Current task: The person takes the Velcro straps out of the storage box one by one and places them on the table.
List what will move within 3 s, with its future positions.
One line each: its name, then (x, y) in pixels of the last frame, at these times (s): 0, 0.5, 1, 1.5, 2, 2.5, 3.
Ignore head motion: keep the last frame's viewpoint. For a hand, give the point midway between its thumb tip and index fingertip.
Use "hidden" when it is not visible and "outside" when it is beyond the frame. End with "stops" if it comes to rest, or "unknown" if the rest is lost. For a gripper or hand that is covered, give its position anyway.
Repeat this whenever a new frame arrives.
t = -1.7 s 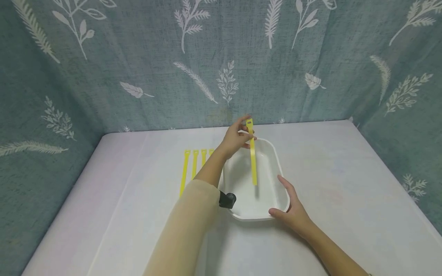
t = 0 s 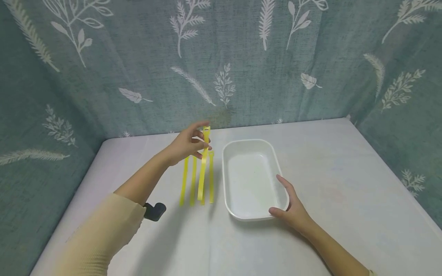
yellow Velcro strap: (203, 163) (186, 175) (172, 181) stops
left hand: (203, 133) (187, 144) (172, 152) (167, 152) (168, 152) (172, 156) (173, 156)

